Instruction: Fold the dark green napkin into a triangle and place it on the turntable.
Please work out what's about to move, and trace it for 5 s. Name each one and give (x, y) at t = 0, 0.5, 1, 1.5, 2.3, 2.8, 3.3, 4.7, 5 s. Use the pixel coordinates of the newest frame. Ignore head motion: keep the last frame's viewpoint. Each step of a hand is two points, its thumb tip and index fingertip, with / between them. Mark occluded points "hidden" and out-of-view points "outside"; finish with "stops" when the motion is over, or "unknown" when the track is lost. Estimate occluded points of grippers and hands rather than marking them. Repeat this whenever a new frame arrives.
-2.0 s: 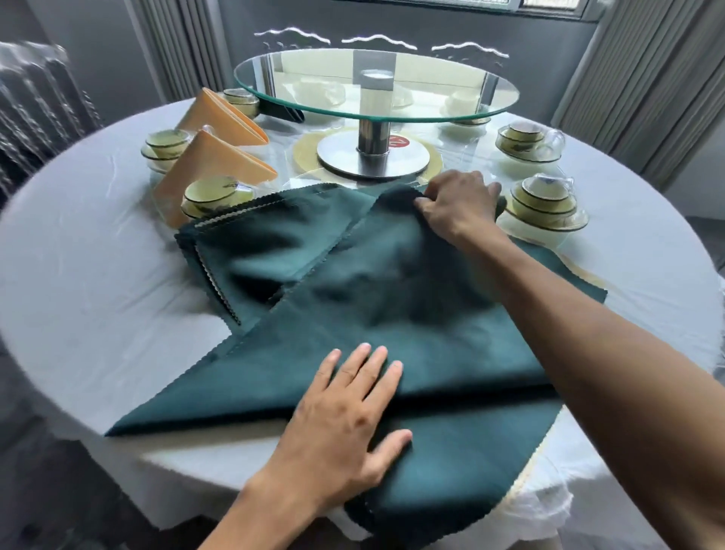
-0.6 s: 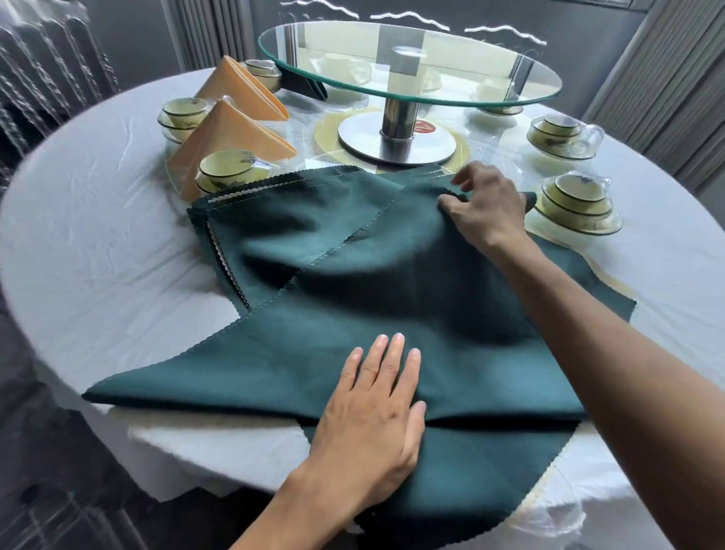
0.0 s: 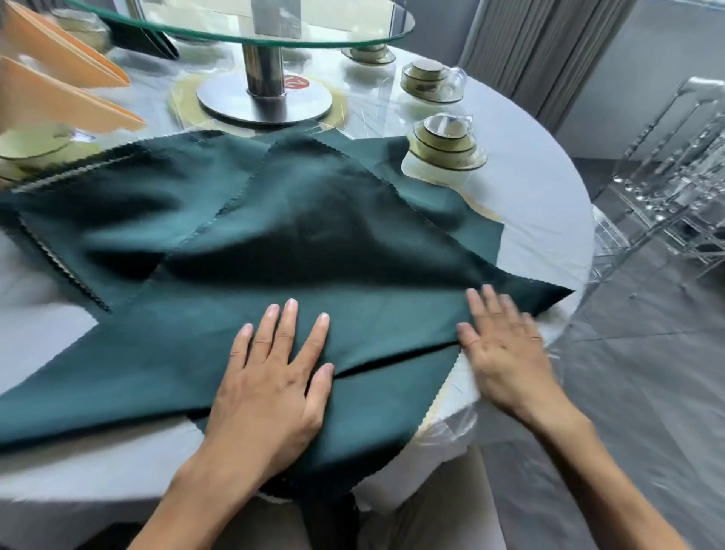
dark green cloth napkin: (300, 278) (301, 271) (304, 270) (296, 281) (305, 330) (334, 317) (329, 318) (318, 327) (323, 329)
left hand: (320, 370)/(311, 329) (324, 365)/(317, 320) outside outside (79, 244)/(90, 238) (214, 216)/(207, 202) (175, 287)/(151, 254) (261, 381)/(236, 339) (274, 403)/(255, 360)
right hand: (476, 326)/(485, 290) (331, 346)/(339, 309) (331, 355)/(342, 313) (327, 356)/(338, 312) (256, 474)/(250, 422) (292, 404)/(279, 378) (283, 416)/(281, 361) (312, 447)/(316, 385) (321, 453)/(326, 390)

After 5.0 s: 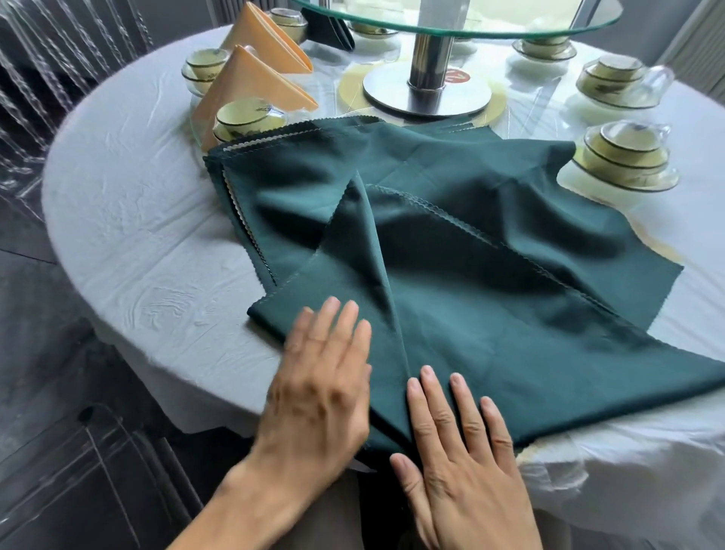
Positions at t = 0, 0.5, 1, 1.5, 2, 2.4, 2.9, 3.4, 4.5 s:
dark green cloth napkin: (436, 323) (445, 329) (431, 307) (388, 285) (381, 275) (380, 277) (380, 278) (369, 282) (367, 290)
left hand: (374, 376)/(366, 332) (442, 461)/(403, 369) (343, 403)/(382, 358) (338, 429)/(343, 400) (374, 318)/(351, 297) (357, 297)/(348, 301) (366, 283)/(359, 288) (388, 414)/(371, 356) (324, 424)/(344, 363)
right hand: (407, 440)/(423, 383) (609, 431)/(561, 367) (693, 351)/(677, 329) (451, 175)/(464, 186) (406, 185)/(403, 178) (414, 184)/(403, 150) (418, 186)/(403, 151) (410, 199)/(407, 163) (389, 403)/(393, 326)

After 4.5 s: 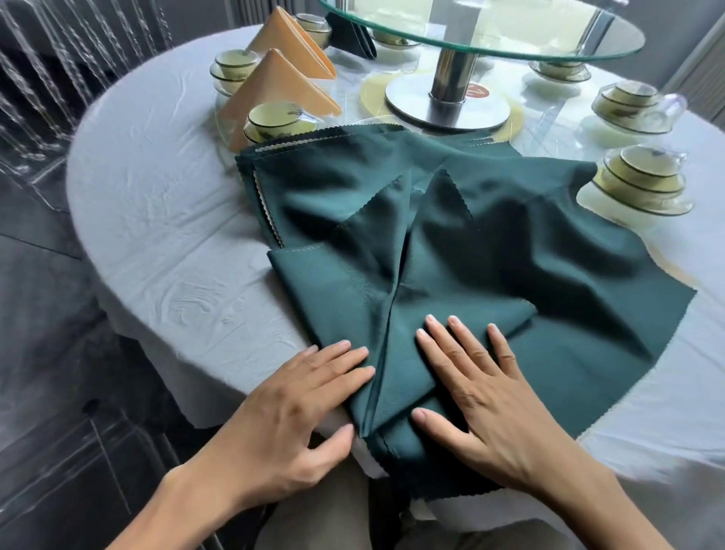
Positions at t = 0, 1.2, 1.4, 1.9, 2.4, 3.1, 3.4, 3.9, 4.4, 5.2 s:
dark green cloth napkin: (397, 297) (474, 387) (459, 386) (453, 388) (458, 366) (461, 347) (469, 337) (466, 392) (469, 397) (466, 392)
left hand: (352, 427)/(371, 368) (472, 222)/(487, 230) (463, 290)/(459, 299) (419, 298)/(428, 290) (454, 252)/(483, 238) (404, 268)/(414, 274) (418, 264)/(433, 264) (365, 331)/(377, 329) (356, 342)/(365, 342) (472, 322)/(438, 324)
right hand: (416, 409)/(419, 334) (634, 353)/(585, 335) (554, 360)/(529, 343) (541, 347)/(520, 336) (519, 299)/(489, 262) (541, 307)/(546, 313) (541, 294)/(534, 290) (572, 404)/(549, 388) (562, 416)/(532, 385) (483, 322)/(511, 338)

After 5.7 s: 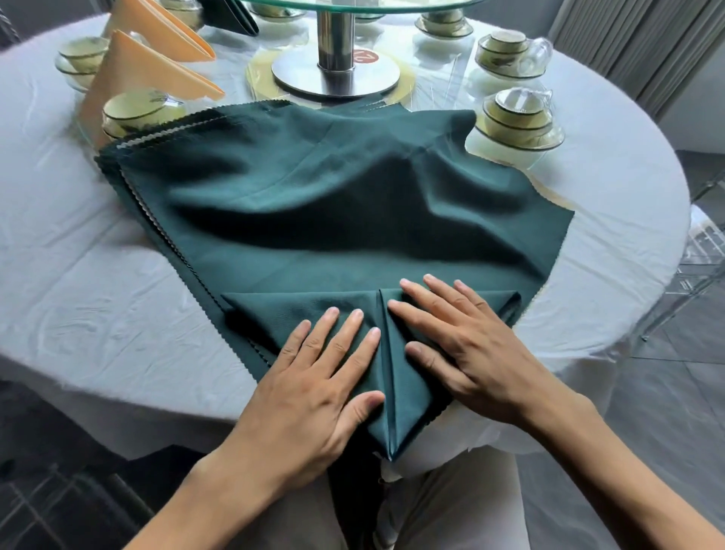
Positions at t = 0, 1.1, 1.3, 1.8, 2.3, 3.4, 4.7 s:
dark green cloth napkin: (385, 352) (384, 343) (379, 339) (380, 341) (391, 344) (398, 329) (385, 338)
left hand: (375, 388)/(366, 337) (411, 391)/(405, 321) (383, 365)/(380, 290) (244, 326)/(248, 288) (350, 313)/(400, 312) (348, 375)/(361, 341) (330, 356)/(338, 317)
right hand: (408, 345)/(391, 306) (437, 336)/(430, 295) (378, 400)/(370, 344) (377, 397)/(371, 346) (377, 405)/(367, 349) (471, 376)/(460, 333) (443, 353)/(451, 303)

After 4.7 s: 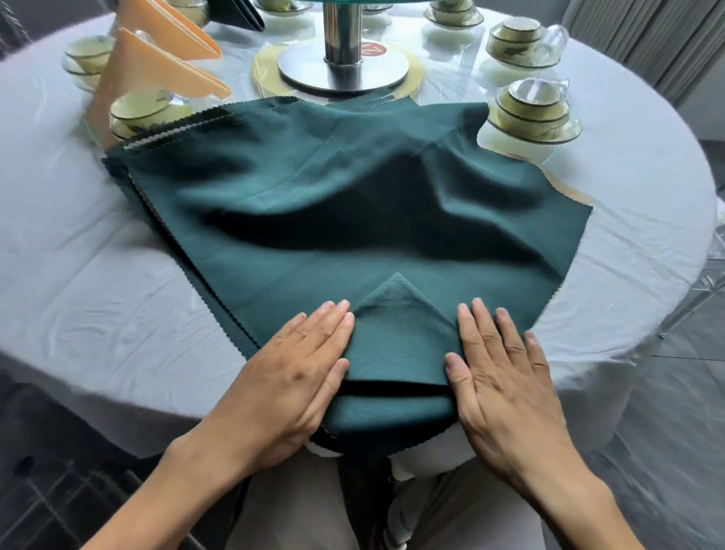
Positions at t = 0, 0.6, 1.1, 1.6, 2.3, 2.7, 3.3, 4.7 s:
dark green cloth napkin: (397, 340) (427, 369) hidden (430, 294) (424, 269) (486, 131) (453, 122) (285, 60)
stack of green and tan napkins: (357, 227) (357, 227) (357, 227) (357, 227) (357, 227) (357, 227) (352, 222) (366, 308)
left hand: (340, 359)/(348, 318) (373, 347)/(367, 340) (407, 333)/(412, 282) (367, 316)/(356, 280) (391, 303)/(394, 284) (389, 236)/(396, 213) (328, 99)/(307, 115) (315, 303)/(310, 296)
right hand: (457, 357)/(464, 304) (437, 355)/(445, 340) (455, 299)/(431, 283) (411, 294)/(408, 260) (454, 322)/(464, 278) (450, 248)/(443, 254) (458, 236)/(451, 238) (340, 145)/(337, 123)

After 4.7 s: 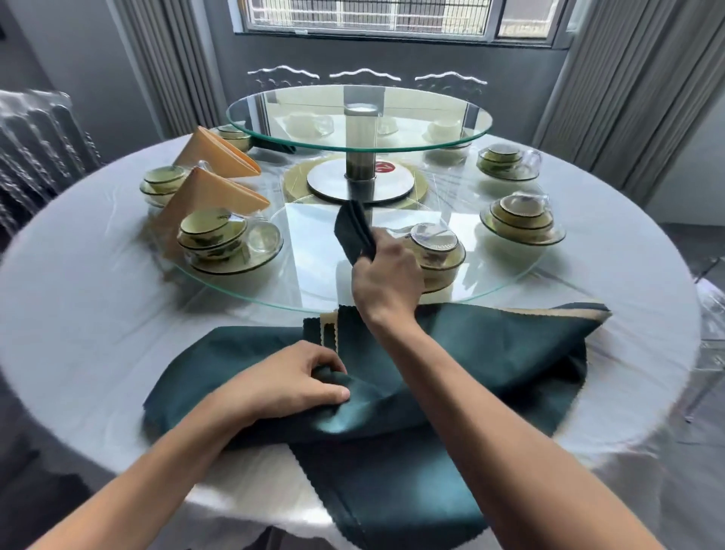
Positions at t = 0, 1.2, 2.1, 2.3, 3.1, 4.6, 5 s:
dark green cloth napkin: (356, 232) (330, 244) (210, 193) stops
stack of green and tan napkins: (391, 397) (392, 406) (392, 406) (392, 406) (392, 406) (412, 386) (411, 308)
left hand: (350, 394)/(344, 387) (291, 285)/(286, 285) (399, 306)/(397, 292) (417, 300)/(424, 289) (329, 304)/(329, 288) (325, 451)/(315, 361) (283, 257)/(304, 254)
right hand: (370, 258)/(367, 240) (355, 289)/(366, 295) (481, 281)/(494, 284) (463, 294)/(475, 297) (439, 328)/(445, 324) (504, 307)/(505, 305) (509, 160)/(506, 153)

